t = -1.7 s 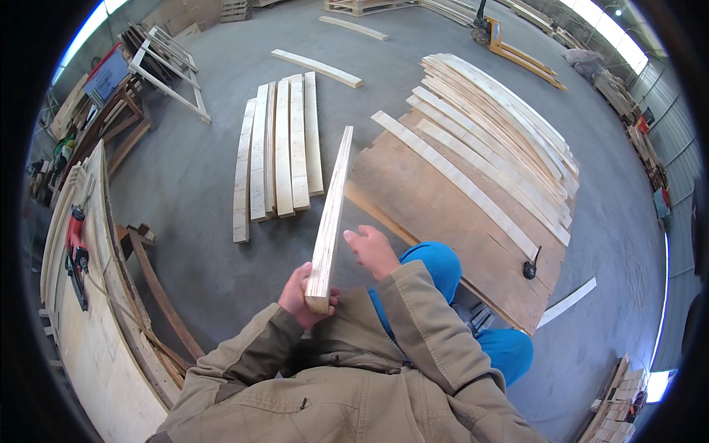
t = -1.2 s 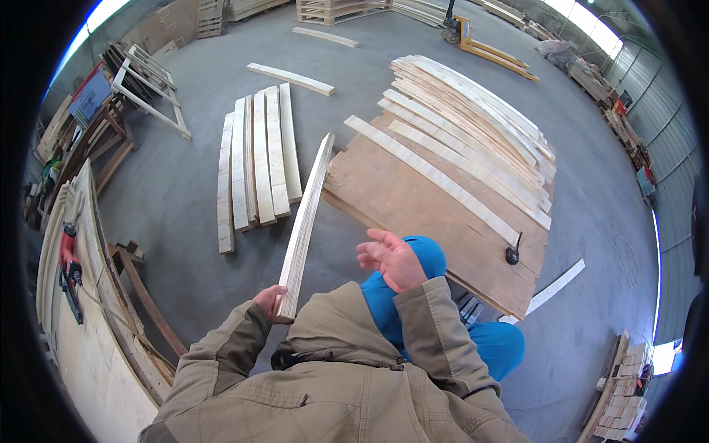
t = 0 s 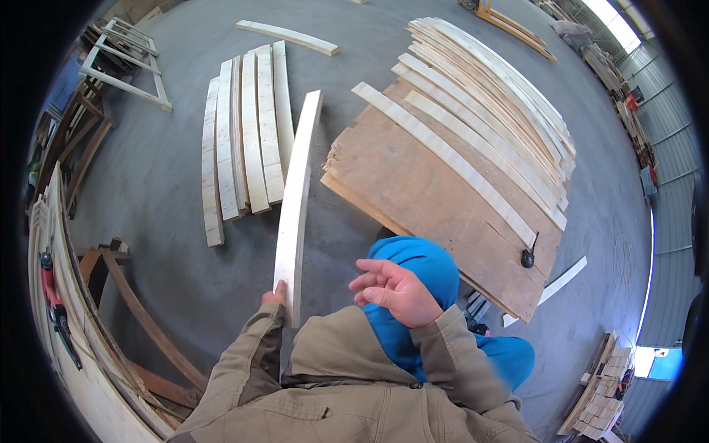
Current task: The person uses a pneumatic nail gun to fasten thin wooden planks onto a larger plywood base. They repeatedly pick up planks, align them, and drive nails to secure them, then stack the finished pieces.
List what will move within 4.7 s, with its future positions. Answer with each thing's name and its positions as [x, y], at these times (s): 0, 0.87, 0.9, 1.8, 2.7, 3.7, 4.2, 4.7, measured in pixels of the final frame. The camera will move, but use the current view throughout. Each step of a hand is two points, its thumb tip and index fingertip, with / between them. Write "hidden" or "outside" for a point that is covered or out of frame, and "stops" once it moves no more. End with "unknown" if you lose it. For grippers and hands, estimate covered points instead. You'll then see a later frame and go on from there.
thick curved laminated wood beam: [295, 199] [305, 98] [305, 98] [306, 113] [335, 101] [319, 103] [314, 106] [310, 105]
left hand: [282, 280]/[275, 296] [269, 154]/[262, 172] [269, 152]/[263, 170] [273, 174]/[272, 190] [312, 200]/[316, 187] [289, 197]/[288, 200] [285, 202]/[293, 203] [288, 204]/[294, 203]
right hand: [367, 290]/[358, 266] [353, 307]/[325, 281] [351, 308]/[323, 280] [337, 292]/[309, 280] [336, 289]/[310, 276] [326, 302]/[303, 294] [328, 300]/[305, 291] [326, 295]/[306, 283]

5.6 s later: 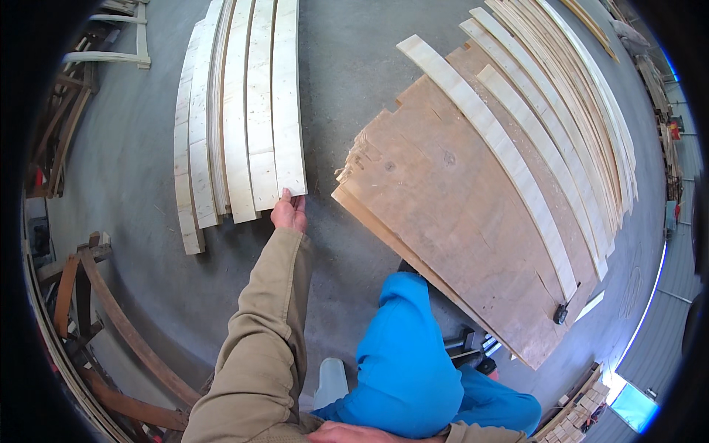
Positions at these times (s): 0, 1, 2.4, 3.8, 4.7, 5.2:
left hand: [283, 189]/[288, 185] [293, 204]/[298, 210] [332, 304]/[322, 284] [330, 325]/[322, 309] [338, 360]/[333, 346] [333, 368]/[327, 355]
right hand: outside outside [456, 427]/[461, 404] [444, 379]/[448, 375] [423, 383]/[424, 373] [419, 385]/[421, 375]

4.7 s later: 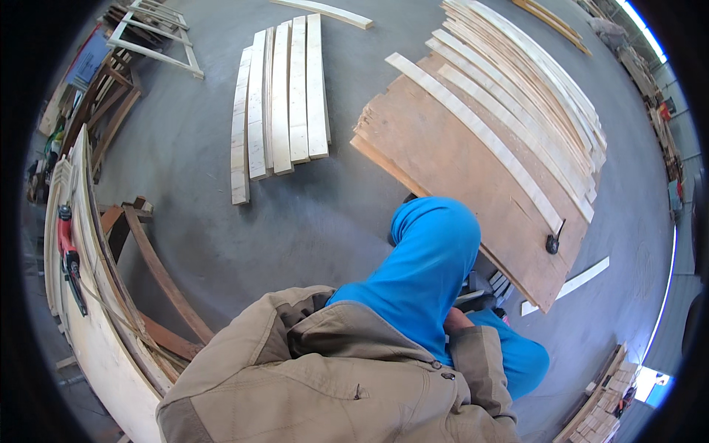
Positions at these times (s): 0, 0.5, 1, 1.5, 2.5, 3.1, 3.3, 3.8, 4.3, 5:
pale blue plastic stool: hidden hidden hidden hidden hidden hidden hidden [390, 344] [408, 325] [448, 317]
left hand: [354, 299]/[350, 291] [348, 306]/[344, 298] [348, 307]/[343, 300] [348, 309]/[343, 303] [347, 308]/[342, 302] [343, 287]/[338, 283] [349, 282]/[344, 278] [429, 238]/[423, 234] [374, 256]/[367, 254] [383, 104]/[386, 103]
right hand: [433, 316]/[434, 311] [429, 318]/[431, 314] [428, 320]/[429, 315] [429, 320]/[430, 315] [424, 322]/[425, 317] [405, 330]/[409, 324] [398, 331]/[397, 325] [390, 341]/[389, 343] [409, 324]/[410, 326] [453, 293]/[454, 295]

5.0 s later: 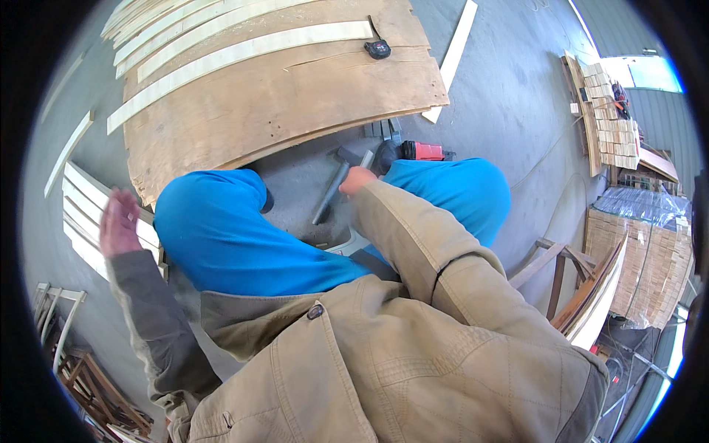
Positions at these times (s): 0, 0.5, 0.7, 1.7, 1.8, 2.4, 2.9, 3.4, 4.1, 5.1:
black tape measure: [378, 49] [378, 49] [378, 49] [378, 49] [378, 49] [378, 49] [378, 49] [378, 49] [378, 49] [417, 50]
short wooden block: [363, 166] [364, 171] [363, 179] [371, 146] [392, 125] [458, 101] [445, 128] [432, 126] stops
left hand: [111, 203]/[115, 191] [297, 64]/[290, 48] [300, 96]/[293, 69] [304, 106]/[301, 76] [305, 104]/[302, 75] [294, 120]/[296, 92] [294, 133]/[298, 103] [314, 131]/[314, 105] [368, 157]/[369, 127] [366, 161]/[371, 130]
right hand: [343, 188]/[348, 185] [350, 191]/[354, 194] [352, 199]/[355, 200] [374, 149]/[382, 150] [399, 130]/[405, 132] [462, 123]/[466, 120] [439, 136]/[438, 139] [431, 145]/[430, 146] [413, 73]/[427, 57] [414, 51]/[426, 49]

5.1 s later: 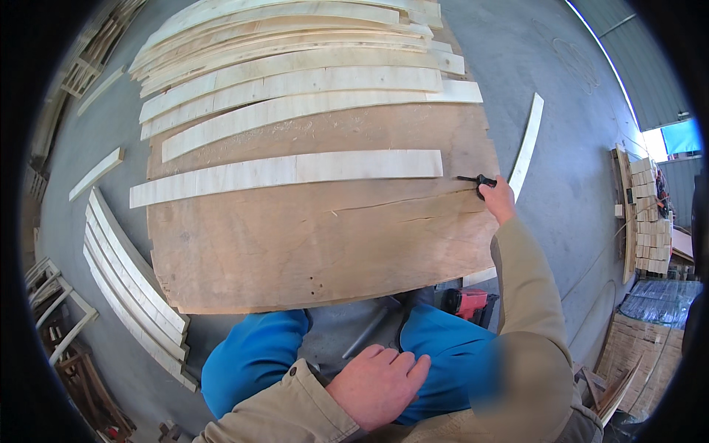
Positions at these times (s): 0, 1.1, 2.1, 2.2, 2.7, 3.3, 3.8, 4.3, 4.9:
thin pale wooden plank: [286, 169] [286, 169] [274, 199] [277, 212] [322, 254] [312, 252] stops
left hand: [411, 395]/[423, 361] [405, 407]/[419, 378] [411, 388]/[416, 369] [415, 385]/[418, 369] [416, 385]/[416, 368] [405, 425]/[413, 405] [390, 410]/[400, 375] [395, 392]/[403, 359] [390, 343]/[385, 314]
right hand: [482, 186]/[494, 180] [352, 175]/[356, 143] [369, 206]/[373, 201] [380, 223]/[389, 217] [414, 250]/[432, 249] [420, 230]/[428, 211] [378, 156]/[386, 130] [448, 239]/[452, 215] [444, 303]/[452, 273]

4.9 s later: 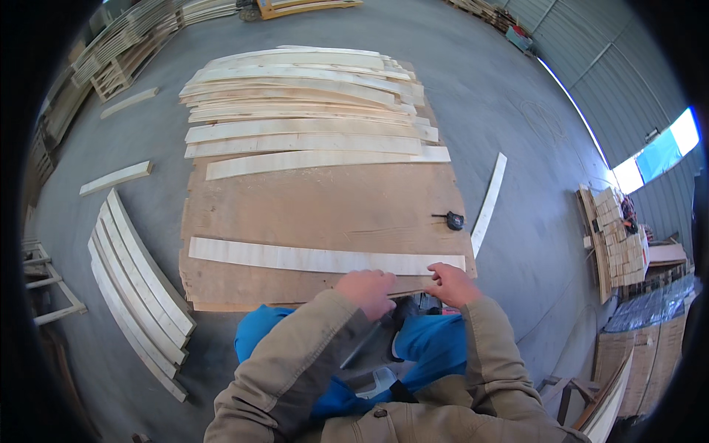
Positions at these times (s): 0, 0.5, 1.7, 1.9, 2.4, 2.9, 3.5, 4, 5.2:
left hand: [391, 306]/[386, 287] [336, 315]/[331, 288] [279, 364]/[266, 344] [272, 359]/[260, 342] [264, 374]/[259, 359] [296, 389]/[288, 377] [234, 368]/[225, 360] [176, 419]/[175, 419] [132, 411]/[131, 407]
right hand: [427, 290]/[431, 271] [422, 314]/[427, 292] [399, 346]/[394, 326] [394, 330]/[390, 315] [382, 351]/[378, 339] [393, 374]/[397, 362] [497, 324]/[497, 306] [459, 332]/[461, 314] [369, 421]/[382, 406]

